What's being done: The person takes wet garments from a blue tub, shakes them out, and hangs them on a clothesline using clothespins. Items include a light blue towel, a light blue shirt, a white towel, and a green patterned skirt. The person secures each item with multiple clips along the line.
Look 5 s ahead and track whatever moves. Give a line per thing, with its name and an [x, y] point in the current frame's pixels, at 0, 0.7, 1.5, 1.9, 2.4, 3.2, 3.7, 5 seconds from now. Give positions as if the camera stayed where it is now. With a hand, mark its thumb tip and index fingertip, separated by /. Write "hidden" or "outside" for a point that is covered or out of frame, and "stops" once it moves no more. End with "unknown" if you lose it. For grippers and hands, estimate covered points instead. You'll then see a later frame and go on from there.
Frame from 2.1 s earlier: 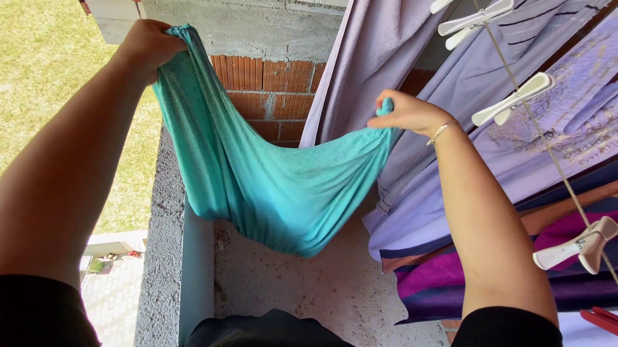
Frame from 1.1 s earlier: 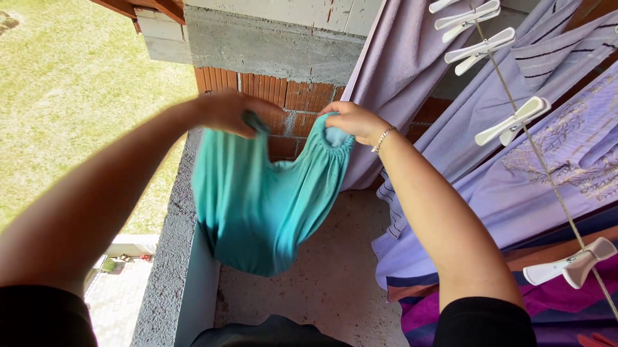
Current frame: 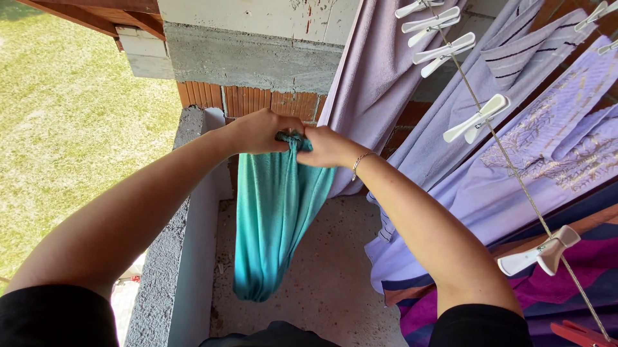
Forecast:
turquoise patterned pants: [272, 212] [266, 205] [276, 174] [270, 214] [256, 198] [276, 142] [296, 101] [350, 31]
left hand: [289, 147]/[305, 127] [212, 138]/[204, 132] [234, 85]/[219, 89] [244, 122]/[235, 124] [261, 103]/[258, 95] [282, 70]/[286, 65] [303, 13]/[308, 4] outside
right hand: [291, 158]/[300, 143] [339, 140]/[352, 139] [367, 65]/[374, 57] [336, 127]/[347, 132] [279, 114]/[291, 96] [306, 74]/[306, 74] [323, 26]/[324, 26] outside

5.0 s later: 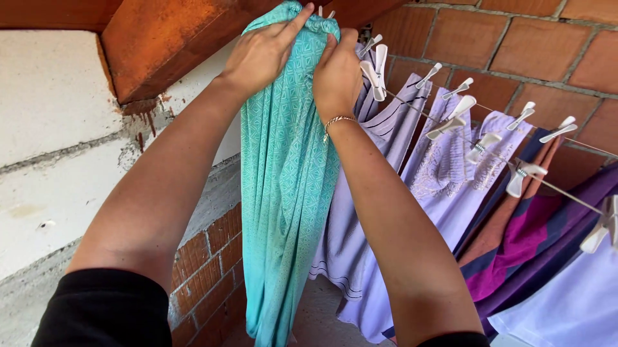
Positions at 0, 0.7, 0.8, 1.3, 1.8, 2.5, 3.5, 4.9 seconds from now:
turquoise patterned pants: [285, 178] [266, 196] [267, 198] [277, 209] [265, 197] [260, 188] [270, 191] [272, 239]
white plastic clothespin: [375, 75] [375, 75] [375, 75] [334, 105] [274, 65] [275, 68] [273, 70] hidden
left hand: [290, 42]/[309, 6] [282, 75]/[275, 70] [282, 73]/[275, 72] [284, 73]/[277, 72] [265, 73]/[264, 75] [262, 62]/[249, 56] [258, 56]/[261, 51] [306, 224]/[300, 211]
right hand: [334, 35]/[338, 38] [287, 79]/[294, 63] [276, 98]/[279, 80] [329, 109]/[345, 94] [276, 57]/[288, 73] [269, 69]/[275, 62] [269, 68]/[272, 63] [363, 156]/[357, 162]

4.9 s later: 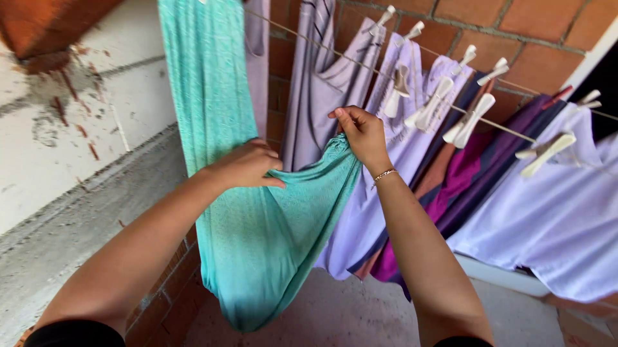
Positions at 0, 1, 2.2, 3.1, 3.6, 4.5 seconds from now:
turquoise patterned pants: [251, 207] [261, 209] [290, 188] [260, 174] [281, 154] [290, 142]
white plastic clothespin: [397, 92] [397, 92] hidden hidden [384, 65] outside
left hand: [285, 188]/[275, 175] [332, 210]/[345, 203] [316, 16]/[305, 16] [323, 70]/[326, 68] [324, 38]/[330, 43] [337, 4]/[339, 3]
right hand: [337, 110]/[332, 116] [354, 219]/[356, 202] [356, 41]/[357, 16] [348, 70]/[345, 67] [378, 82]/[389, 43] outside

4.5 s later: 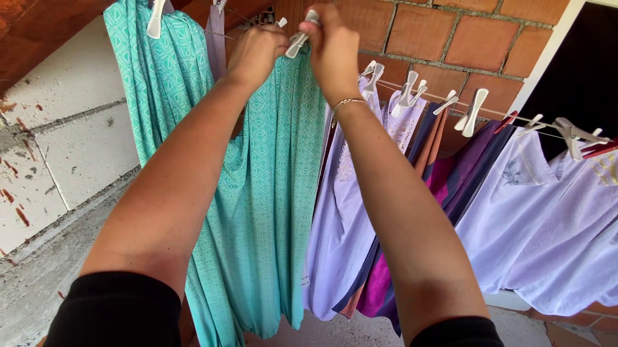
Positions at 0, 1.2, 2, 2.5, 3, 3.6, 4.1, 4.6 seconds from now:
turquoise patterned pants: [251, 188] [238, 209] [222, 233] [222, 239] [217, 237] [231, 244] [240, 259] [240, 259]
white plastic clothespin: [302, 35] [284, 80] [279, 118] stops
left hand: [288, 52]/[290, 51] [276, 88]/[271, 90] [247, 171]/[227, 170] [178, 200]/[167, 188] [175, 178]/[156, 191] [187, 188]/[181, 182] [270, 203]/[280, 186] [358, 242]/[372, 233]
right hand: [303, 19]/[309, 12] [285, 98]/[283, 58] [275, 125]/[291, 77] [277, 124]/[288, 100] [278, 131]/[291, 85] [293, 140]/[298, 126] [317, 175]/[318, 150] [396, 240]/[389, 217]

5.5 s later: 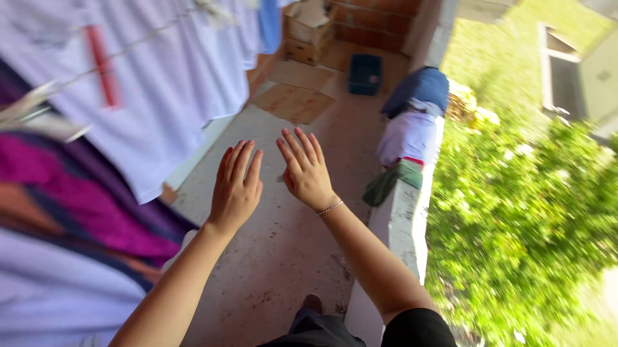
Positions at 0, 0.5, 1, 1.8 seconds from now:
left hand: [252, 170]/[261, 151] [362, 160]/[373, 148] [378, 159]/[385, 153] [393, 162]/[398, 163]
right hand: [290, 163]/[276, 140] [387, 167]/[391, 147] [403, 171]/[403, 162] [412, 188]/[410, 186]

